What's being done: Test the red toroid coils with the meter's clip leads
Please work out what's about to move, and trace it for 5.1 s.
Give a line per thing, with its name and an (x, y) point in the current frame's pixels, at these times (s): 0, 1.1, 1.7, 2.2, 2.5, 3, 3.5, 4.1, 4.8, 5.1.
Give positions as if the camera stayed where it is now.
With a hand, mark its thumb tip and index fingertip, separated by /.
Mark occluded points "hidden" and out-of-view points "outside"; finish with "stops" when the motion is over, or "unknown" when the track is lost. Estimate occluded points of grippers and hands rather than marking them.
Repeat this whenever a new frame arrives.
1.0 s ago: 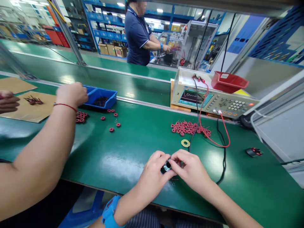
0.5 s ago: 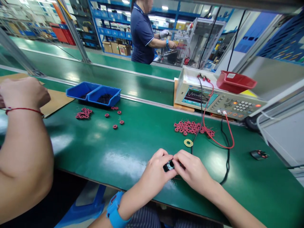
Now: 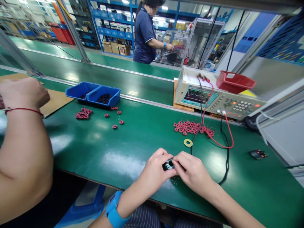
black stator with green circuit board: (168, 165) (169, 165) (170, 165) (168, 164) (123, 149) (95, 137) stops
black stator with red wire ends: (258, 155) (258, 155) (258, 155) (258, 153) (258, 153) (173, 164) (172, 166) (171, 163) (175, 165) (175, 165)
ring-shaped circuit board: (188, 142) (188, 142) (188, 142) (188, 142) (188, 142) (188, 142) (188, 142) (188, 142) (179, 150) (182, 151)
left hand: (177, 171)/(176, 161) (179, 173)/(176, 164) (177, 175)/(175, 160) (174, 173)/(173, 161) (131, 151)/(127, 143) (164, 172)/(173, 151) (169, 169)/(178, 162) (166, 170)/(177, 157) (179, 148)/(176, 160) (178, 154)/(175, 160)
right hand: (176, 162)/(175, 168) (176, 163)/(174, 165) (222, 160)/(220, 155) unknown

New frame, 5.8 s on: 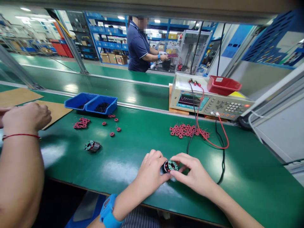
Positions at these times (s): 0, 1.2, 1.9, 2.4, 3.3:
left hand: (171, 175)/(168, 167) (172, 170)/(169, 167) (171, 172)/(168, 168) (163, 172)/(173, 168) (166, 177)/(173, 169)
right hand: (172, 171)/(169, 163) (171, 172)/(166, 166) (170, 172)/(167, 166) (173, 176)/(166, 161) (180, 168)/(170, 157)

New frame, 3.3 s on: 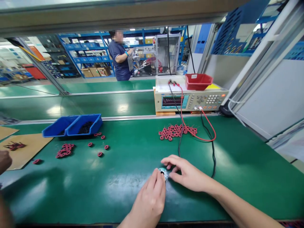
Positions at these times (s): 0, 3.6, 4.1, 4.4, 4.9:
black stator with red wire ends: (163, 176) hidden hidden hidden (56, 179)
ring-shaped circuit board: (163, 174) hidden hidden hidden (50, 178)
test clip with red lead: (176, 84) (176, 80) (186, 75) (183, 95) (173, 164)
test clip with black lead: (171, 82) (171, 79) (180, 77) (176, 97) (165, 160)
right hand: (172, 173)/(161, 165) (173, 79)/(170, 82) (190, 47)/(183, 54) unknown

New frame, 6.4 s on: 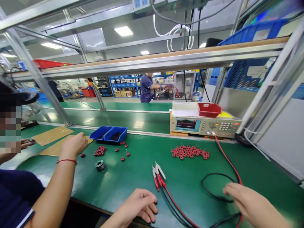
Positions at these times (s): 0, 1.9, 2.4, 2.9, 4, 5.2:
test clip with red lead: (161, 174) (163, 166) (162, 168) (159, 165) (173, 160) (173, 163)
test clip with black lead: (155, 177) hidden hidden hidden (191, 157) (190, 156)
red toroid coil: hidden hidden hidden hidden (178, 165) (179, 172)
left hand: (158, 194)/(157, 202) (165, 170)/(159, 172) (162, 171)/(158, 176) (160, 168)/(160, 170) (176, 168)/(177, 164) (178, 174)/(179, 170)

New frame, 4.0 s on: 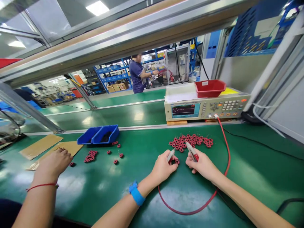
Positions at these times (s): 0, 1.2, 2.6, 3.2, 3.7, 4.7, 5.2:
test clip with red lead: (171, 156) (171, 160) (168, 158) (168, 162) (164, 152) (166, 173) (168, 174)
test clip with black lead: (191, 151) (191, 151) (190, 154) (183, 155) (180, 156) (196, 155) (195, 148)
red toroid coil: (177, 161) (178, 170) (175, 166) stops
left hand: (176, 164)/(176, 160) (178, 172)/(179, 168) (177, 169)/(172, 164) (174, 166)/(173, 165) (175, 161)/(169, 158) (169, 178)/(170, 173) (170, 179)/(171, 174)
right hand: (185, 162)/(189, 157) (182, 160)/(186, 157) (181, 164)/(184, 159) (177, 168)/(178, 160) (178, 170)/(177, 162) (196, 157)/(191, 158) (197, 153)/(193, 145)

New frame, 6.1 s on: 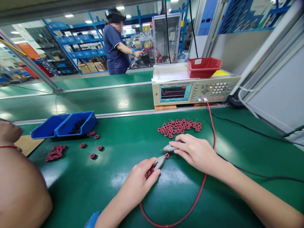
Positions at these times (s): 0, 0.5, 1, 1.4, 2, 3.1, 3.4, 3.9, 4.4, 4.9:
test clip with red lead: (158, 164) (157, 164) (157, 163) (158, 163) (158, 163) (158, 163) (158, 163) (158, 162) (158, 163) (151, 163)
test clip with black lead: (171, 148) (171, 148) (175, 146) (178, 146) (177, 146) (183, 153) (183, 152) (183, 158) (178, 156) (181, 156)
left hand: (160, 171)/(161, 169) (160, 170)/(161, 166) (159, 170)/(161, 168) (159, 170)/(162, 167) (159, 170)/(162, 166) (159, 170)/(161, 168) (160, 169)/(161, 167) (160, 170)/(161, 165) (160, 169)/(162, 164) (152, 170)/(153, 163)
right hand: (175, 149)/(171, 145) (176, 150)/(170, 146) (180, 148)/(173, 145) (182, 147)/(176, 145) (183, 147)/(176, 145) (187, 154)/(179, 150) (188, 154)/(179, 151) (187, 160)/(178, 156) (182, 158)/(174, 155) (186, 157)/(178, 154)

